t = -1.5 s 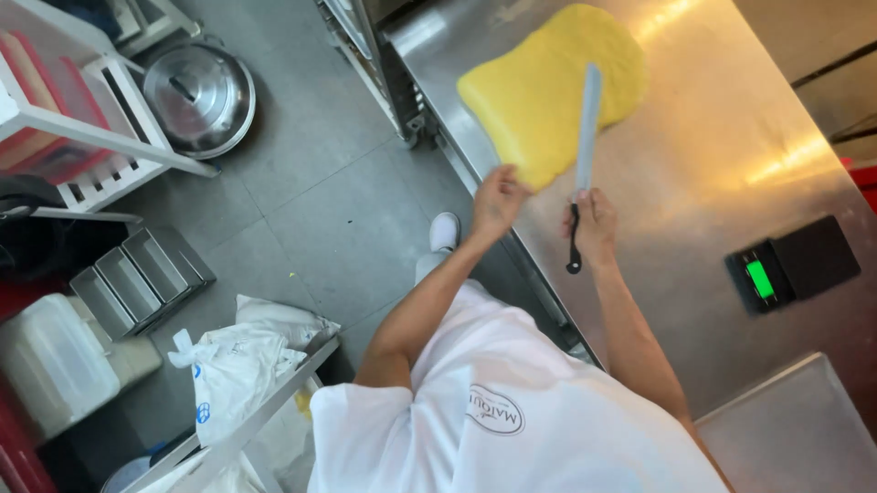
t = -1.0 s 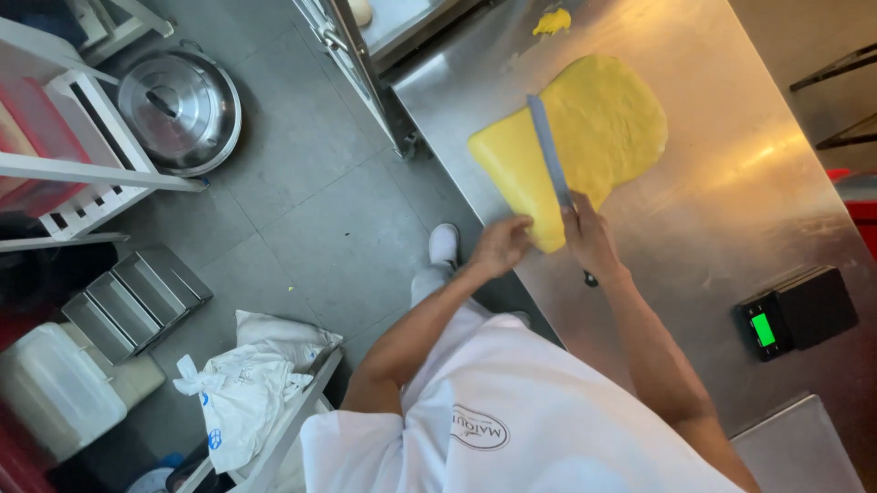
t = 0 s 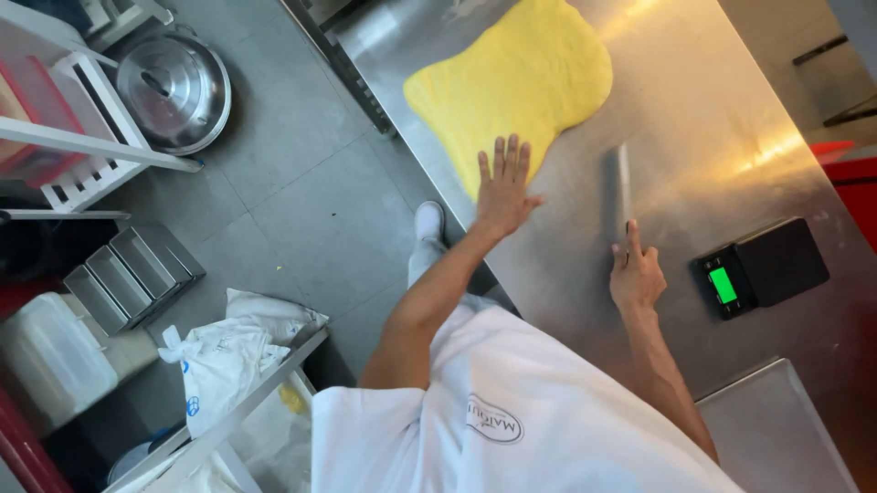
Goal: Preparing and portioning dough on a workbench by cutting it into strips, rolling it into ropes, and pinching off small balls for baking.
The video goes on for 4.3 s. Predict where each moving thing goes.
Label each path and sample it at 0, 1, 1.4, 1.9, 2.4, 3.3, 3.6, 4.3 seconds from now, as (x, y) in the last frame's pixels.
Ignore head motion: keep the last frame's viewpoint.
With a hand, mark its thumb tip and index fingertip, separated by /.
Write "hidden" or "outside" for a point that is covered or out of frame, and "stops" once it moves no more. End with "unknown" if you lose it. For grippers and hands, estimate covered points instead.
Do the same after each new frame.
black-handled long knife: (626, 219) (612, 220) (627, 242) (486, 138) (408, 69) (661, 336) (486, 130) (548, 246)
large yellow dough slab: (507, 90) (499, 75) (515, 91) (496, 81) (504, 82) (505, 117) (504, 78) (532, 79)
left hand: (543, 201)/(527, 146) (460, 101)/(463, 69) (515, 159)/(490, 121) (406, 106)/(399, 96) (399, 88)/(396, 87) (542, 238)/(552, 178) (439, 105)/(434, 88) (465, 158)/(467, 140)
right hand: (619, 248)/(633, 223) (444, 163)/(450, 129) (610, 267)/(642, 251) (498, 168)/(497, 149) (442, 112)/(416, 70) (623, 362)/(662, 333) (490, 157)/(496, 126) (567, 291)/(555, 257)

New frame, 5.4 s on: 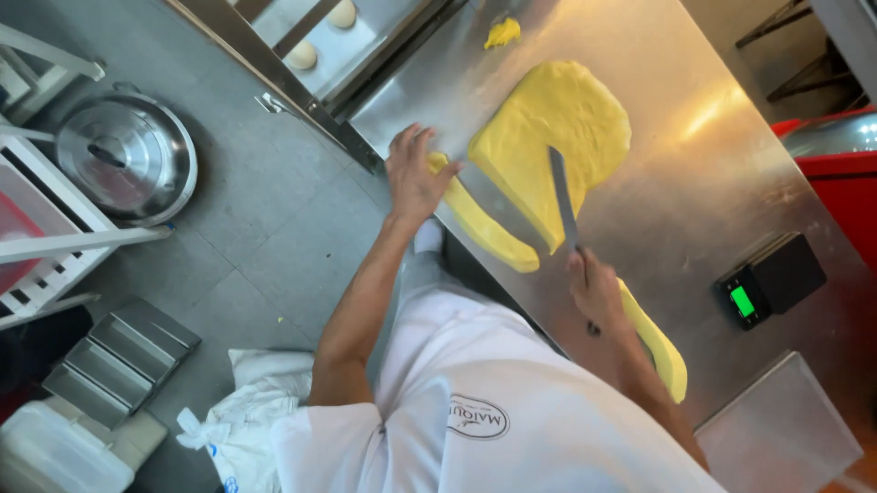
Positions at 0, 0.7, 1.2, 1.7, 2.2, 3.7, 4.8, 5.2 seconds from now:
black-handled long knife: (571, 240) (560, 201) (635, 216) (586, 165) stops
yellow dough strip: (650, 333) (650, 333) (650, 333) (650, 333) (650, 333) (624, 336) (665, 351) (683, 333)
yellow dough strip: hidden (526, 184) (522, 180) (528, 193) (522, 203) (513, 186) stops
left hand: (459, 164)/(432, 133) (486, 173)/(495, 168) (562, 269)/(574, 250) (493, 181)/(516, 162) (490, 176)/(509, 168) (637, 382)/(671, 371) (640, 373)/(673, 349) (676, 285)/(691, 253)
right hand: (574, 254)/(574, 267) (602, 246)/(574, 216) (656, 261)/(655, 232) (555, 244)/(572, 232) (566, 248)/(579, 236) (660, 396)/(681, 380) (675, 389)/(699, 377) (749, 338)/(784, 338)

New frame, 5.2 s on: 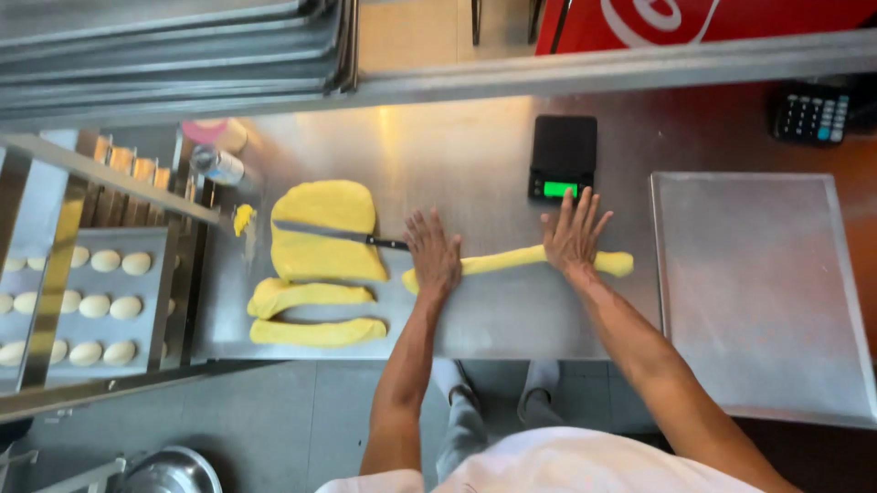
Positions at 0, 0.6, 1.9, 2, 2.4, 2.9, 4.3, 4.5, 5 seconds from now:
yellow dough strip: (518, 257) (511, 273) (517, 284) (530, 281) (645, 285) (597, 278) (598, 279) (583, 284) (520, 289)
left hand: (458, 238)/(434, 212) (497, 282)/(506, 266) (431, 310)/(429, 290) (457, 304)/(460, 283) (496, 305)/(498, 267) (519, 225)/(512, 193) (656, 281)/(672, 234) (650, 280)/(654, 276) (552, 309)/(575, 289)
right hand: (545, 217)/(569, 191) (597, 295)/(594, 276) (616, 302)/(615, 290) (614, 303)/(614, 290) (776, 271)/(777, 263) (713, 293)/(710, 288) (678, 280)/(674, 271) (718, 226)/(728, 218) (675, 277)/(688, 263)

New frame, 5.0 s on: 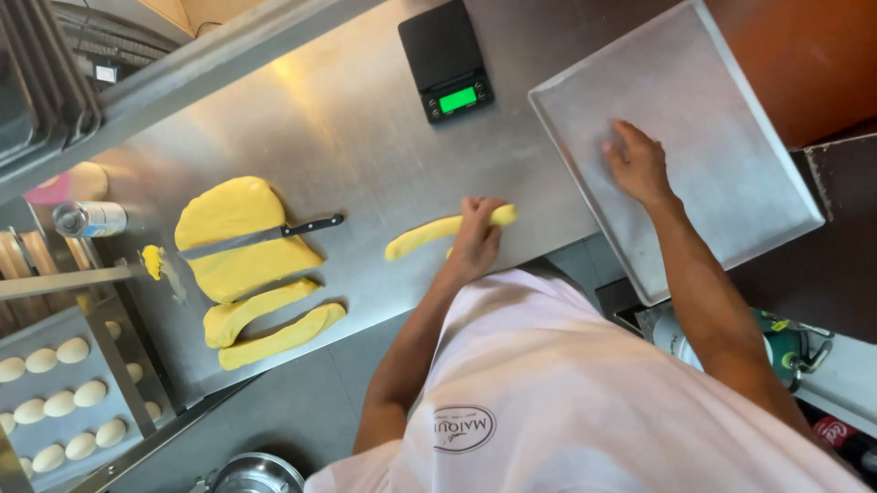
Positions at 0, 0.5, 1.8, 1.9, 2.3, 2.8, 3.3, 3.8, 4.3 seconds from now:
yellow dough strip: (452, 226) (442, 224) (429, 231) (441, 222) (436, 226) (431, 221) (432, 219) (424, 233) (489, 231)
small yellow dough ball: hidden hidden hidden (458, 130) (434, 44) (430, 44) (431, 50) (465, 85) hidden
left hand: (491, 231)/(504, 204) (512, 214)/(495, 173) (463, 181)/(474, 182) (497, 219)/(502, 222) (471, 237)/(478, 253) (464, 228)/(472, 247) (463, 231)/(473, 248) (454, 227)/(471, 206) (578, 243)/(602, 223)
right hand: (604, 145)/(614, 124) (520, 192)/(522, 195) (454, 151)/(469, 173) (442, 142)/(455, 124) (447, 50)/(426, 21) (423, 34)/(430, 16) (413, 51)/(412, 21) (465, 68)/(450, 65) (589, 233)/(594, 235)

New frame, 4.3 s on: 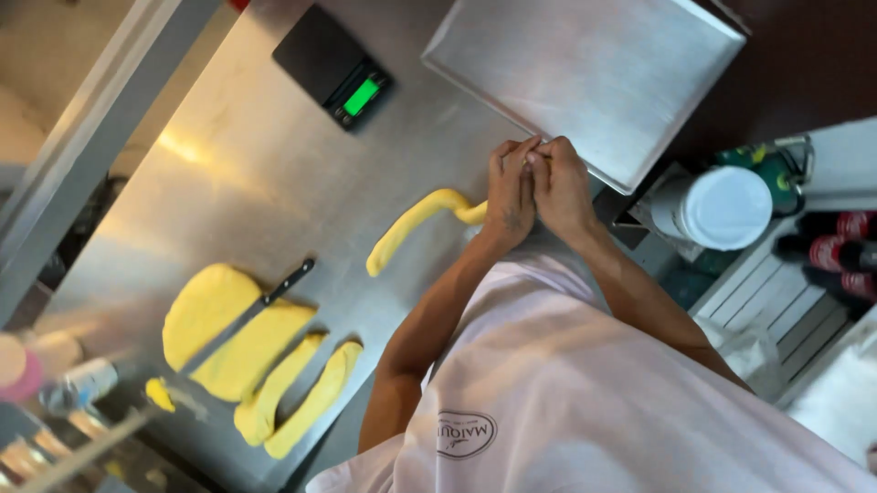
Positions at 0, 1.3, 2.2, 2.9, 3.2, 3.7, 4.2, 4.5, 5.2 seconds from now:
yellow dough strip: (441, 200) (434, 174) (441, 153) (431, 174) (443, 156) (429, 161) (445, 148) (433, 160) (438, 146)
small yellow dough ball: hidden hidden (501, 49) (478, 50) stops
small yellow dough ball: hidden hidden hidden hidden (510, 43) (488, 33) stops
small yellow dough ball: hidden hidden hidden hidden hidden hidden (514, 12) (504, 9) (495, 19)
left hand: (526, 167)/(536, 137) (486, 143)/(488, 114) (537, 110)/(543, 122) (504, 119)/(503, 99) (529, 133)/(543, 136) (480, 112)/(471, 59) (540, 84)/(536, 98) (474, 112)/(496, 64) (528, 72)/(526, 64)
right hand: (531, 153)/(538, 153) (479, 78)/(477, 68) (490, 75)/(498, 37) (489, 96)/(495, 100) (492, 56)/(512, 36) (486, 83)/(482, 76) (490, 20)/outside (487, 4)/(494, 2) outside

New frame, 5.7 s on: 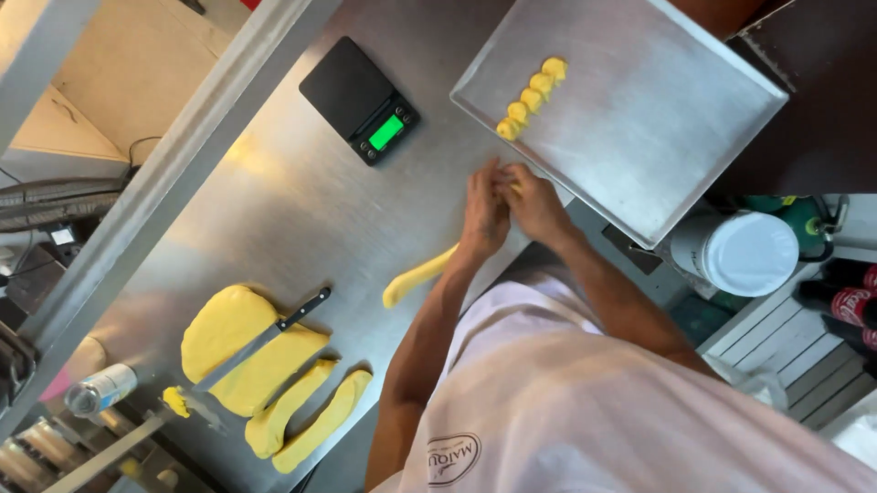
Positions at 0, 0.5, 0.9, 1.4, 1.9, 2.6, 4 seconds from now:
yellow dough strip: (447, 262) (465, 235) (449, 258) (473, 214) (473, 221) (509, 178) (530, 135)
small yellow dough ball: hidden (579, 33) (553, 51) stops
left hand: (499, 206)/(495, 160) (546, 191)/(550, 155) (507, 218)/(495, 161) (552, 154)/(547, 143) (528, 161)/(526, 135) (537, 162)/(545, 104) (534, 145)/(541, 141)
right hand: (499, 187)/(502, 170) (571, 40)/(576, 22) (502, 198)/(498, 177) (562, 36)/(570, 12) (526, 161)/(526, 145) (562, 17)/(571, 13) (535, 113)/(543, 127)

